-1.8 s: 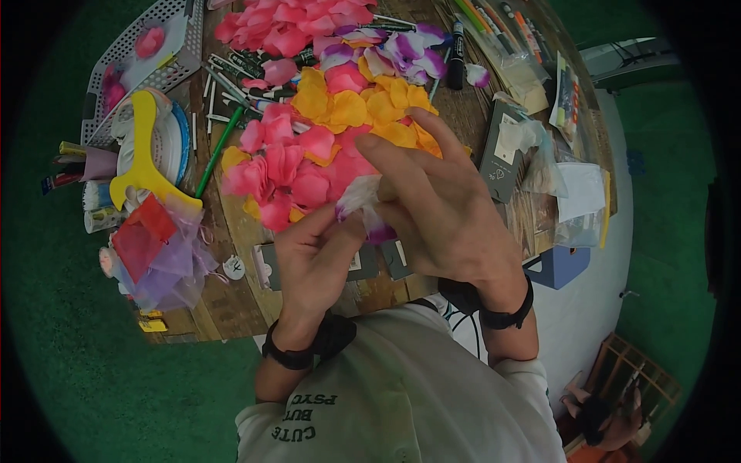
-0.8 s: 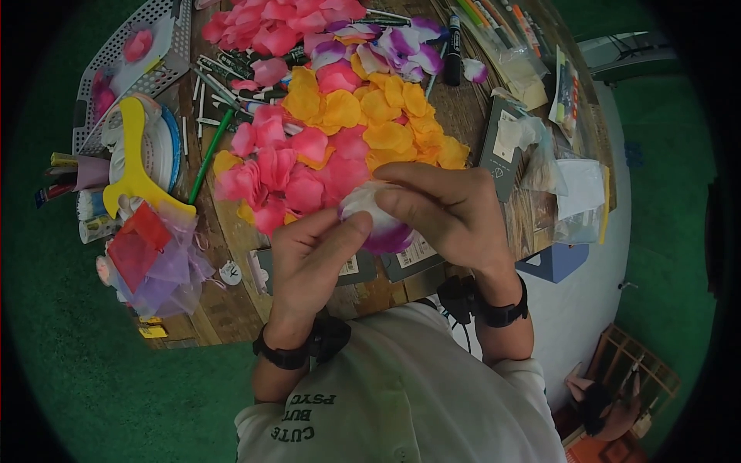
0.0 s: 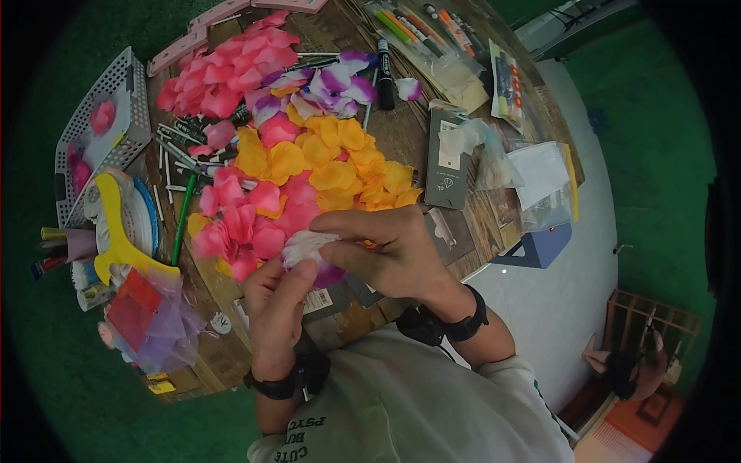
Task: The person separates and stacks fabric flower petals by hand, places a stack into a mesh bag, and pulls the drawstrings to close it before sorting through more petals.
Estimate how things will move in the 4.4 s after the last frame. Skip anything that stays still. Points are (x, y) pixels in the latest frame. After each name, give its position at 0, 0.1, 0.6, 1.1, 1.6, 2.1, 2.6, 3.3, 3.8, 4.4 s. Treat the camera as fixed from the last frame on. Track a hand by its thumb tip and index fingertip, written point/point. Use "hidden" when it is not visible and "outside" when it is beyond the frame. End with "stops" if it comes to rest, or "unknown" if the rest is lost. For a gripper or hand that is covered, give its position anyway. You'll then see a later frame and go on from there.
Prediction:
stack of purple-and-white fabric petals: (313, 256) (313, 251) (309, 245) (312, 254) (284, 260) (267, 267) (262, 270) (261, 252) (285, 264) (293, 255)
purple-and-white fabric petal: (408, 89) (408, 89) (400, 87) (399, 85) (336, 194) (296, 259) (292, 261) (324, 244) (296, 273) hidden
left hand: (308, 260)/(310, 240) (308, 260)/(313, 244) (302, 257)/(307, 249) (306, 267)/(308, 248) (271, 276)/(277, 251) (251, 286)/(255, 261) (248, 288)/(253, 264) (256, 272)/(257, 254) (287, 283)/(291, 264) (291, 270)/(296, 251)
right hand: (332, 249)/(322, 223) (332, 247)/(322, 221) (404, 97)/(408, 87) (403, 99)/(410, 99) (364, 191)/(348, 158) (323, 258)/(303, 217) (308, 272)/(292, 223) (333, 237)/(323, 216) (302, 268)/(291, 242) (305, 253)/(300, 231)

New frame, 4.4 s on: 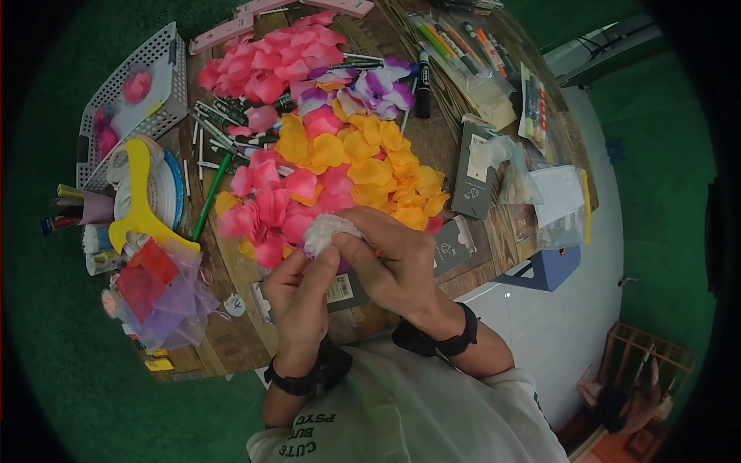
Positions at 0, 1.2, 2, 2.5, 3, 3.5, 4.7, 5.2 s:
stack of purple-and-white fabric petals: (331, 238) (315, 229) (318, 232) (311, 233) (300, 224) (314, 239) (328, 236) (320, 238)
purple-and-white fabric petal: hidden hidden hidden (375, 136) (321, 255) (315, 244) hidden hidden
purple-and-white fabric petal: hidden hidden hidden hidden (365, 150) (365, 150) (387, 138) (318, 247)
left hand: (327, 252)/(333, 236) (300, 242)/(307, 227) (303, 247)/(309, 230) (297, 248)/(303, 231) (296, 244)/(301, 228) (303, 255)/(310, 248) (313, 247)/(319, 232) (314, 254)/(321, 234)
right hand: (344, 237)/(341, 215) (381, 149)/(378, 113) (388, 141)/(381, 129) (391, 131)/(385, 118) (335, 238)/(328, 217) (328, 238)/(329, 209) (401, 173)/(399, 156) (354, 245)/(344, 220)

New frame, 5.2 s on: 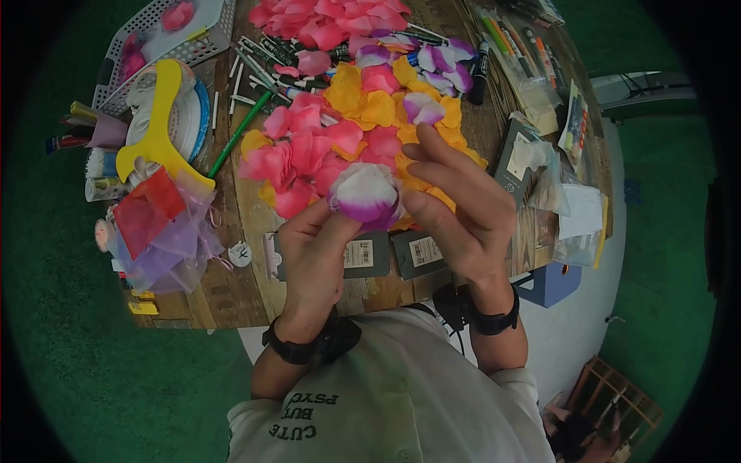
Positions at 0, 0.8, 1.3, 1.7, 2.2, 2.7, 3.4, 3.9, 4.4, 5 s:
stack of purple-and-white fabric petals: (365, 192) (369, 202) (379, 211) (383, 209) (378, 202) (370, 194) (374, 204) (368, 203) (363, 195) (346, 185)
purple-and-white fabric petal: (425, 110) (425, 110) (425, 110) (425, 110) (425, 110) (375, 200) hidden hidden hidden hidden
purple-and-white fabric petal: (415, 105) (415, 105) (415, 105) (415, 105) (415, 105) (415, 105) (415, 105) (407, 102) (454, 123) (389, 190)
left hand: (356, 209)/(365, 190) (360, 218)/(371, 204) (376, 224)/(382, 207) (373, 215)/(379, 207) (363, 209)/(369, 206) (361, 205)/(367, 206) (368, 215)/(374, 208) (357, 216)/(360, 195) (352, 206)/(355, 189) (343, 199)/(350, 185)
right hand: (405, 206)/(404, 176) (388, 214)/(382, 190) (390, 215)/(392, 187) (401, 205)/(399, 181) (444, 119)/(449, 104) (391, 202)/(392, 183) (391, 204)/(392, 176) (404, 112)/(423, 104) (469, 126)/(468, 104) (406, 194)/(404, 163)

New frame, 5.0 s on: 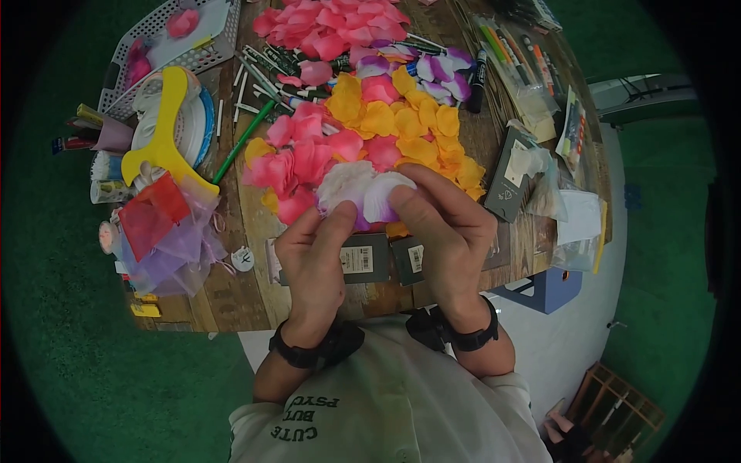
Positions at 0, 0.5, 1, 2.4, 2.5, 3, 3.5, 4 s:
stack of purple-and-white fabric petals: (346, 192) (356, 195) (371, 202) (332, 182) (321, 179) (338, 189) (363, 202) (376, 225)
purple-and-white fabric petal: (387, 197) (369, 206) hidden hidden hidden hidden hidden hidden
purple-and-white fabric petal: hidden hidden hidden (424, 130) (401, 165) (350, 203) hidden hidden
left hand: (343, 205)/(350, 192) (354, 218)/(359, 199) (356, 218)/(366, 201) (325, 199)/(327, 188) (322, 199)/(322, 189) (324, 201)/(338, 189) (355, 219)/(359, 196) (358, 226)/(352, 187)
right hand: (403, 201)/(401, 171) (389, 207)/(391, 186) (386, 212)/(393, 172) (433, 144)/(425, 138) (410, 178)/(410, 169) (385, 203)/(401, 155) (377, 204)/(375, 179) (392, 238)/(384, 205)

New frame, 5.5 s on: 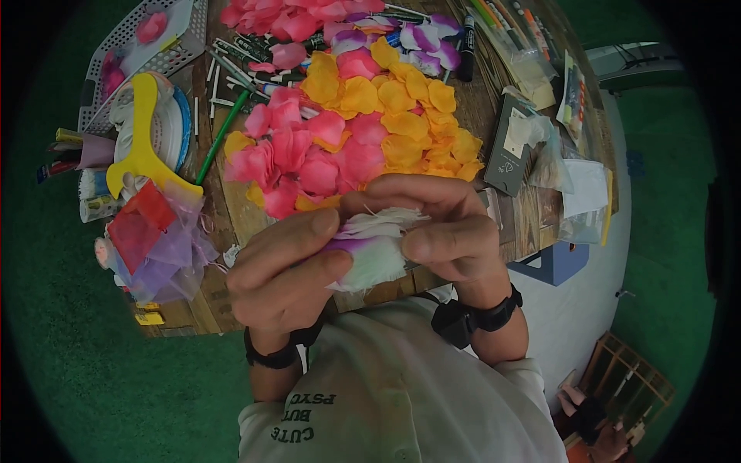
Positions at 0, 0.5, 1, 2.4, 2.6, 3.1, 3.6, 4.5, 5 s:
stack of purple-and-white fabric petals: (373, 245) (371, 246) (369, 245) (340, 222) (351, 228) (344, 199) (338, 203) (369, 203) (359, 193)
purple-and-white fabric petal: hidden (380, 205) (428, 147) hidden hidden hidden hidden hidden hidden
left hand: (347, 261)/(341, 250) (340, 256)/(344, 235) (333, 259)/(341, 233) (326, 229)/(300, 179) (340, 234)/(316, 184) (327, 214)/(329, 204) (316, 206)/(304, 158) (327, 208)/(330, 162) (351, 207)/(360, 187)
right hand: (419, 245)/(364, 182) (401, 210)/(383, 174) (455, 161)/(450, 117) (375, 234)/(349, 194) (380, 239)/(353, 196) (363, 215)/(364, 175) (358, 213)/(355, 176) (394, 199)/(378, 176) (393, 193)/(384, 168)

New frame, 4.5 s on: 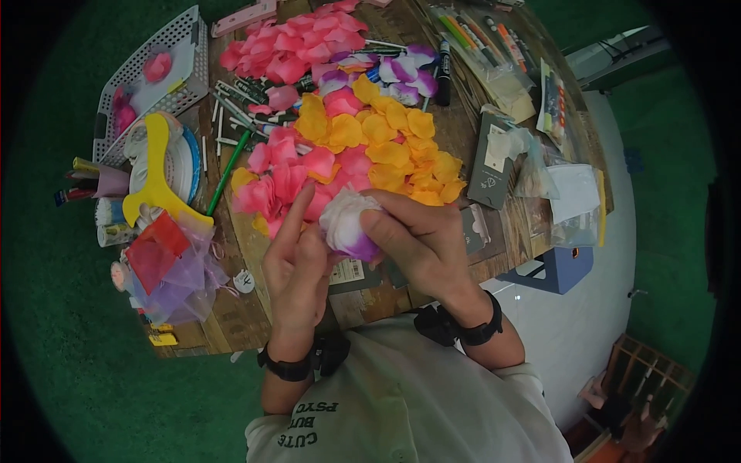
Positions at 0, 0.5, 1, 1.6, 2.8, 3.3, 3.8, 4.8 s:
stack of purple-and-white fabric petals: (351, 225) (343, 217) (331, 195) (327, 194) (319, 182) (329, 191) (326, 191) (319, 183)
purple-and-white fabric petal: hidden hidden (419, 77) (407, 88) (328, 197) hidden hidden hidden
purple-and-white fabric petal: hidden hidden hidden hidden hidden hidden (419, 80) (384, 122)
left hand: (315, 230)/(318, 192) (338, 230)/(345, 212) (322, 204)/(324, 184) (320, 203)/(322, 183) (308, 201)/(316, 182) (336, 211)/(334, 186) (314, 202)/(315, 193) (307, 196)/(309, 182)
right hand: (370, 219)/(358, 201) (369, 215)/(361, 194) (427, 91)/(430, 73) (421, 87)/(414, 82) (336, 193)/(337, 144) (346, 195)/(351, 162) (408, 79)/(420, 68) (394, 131)/(385, 120)

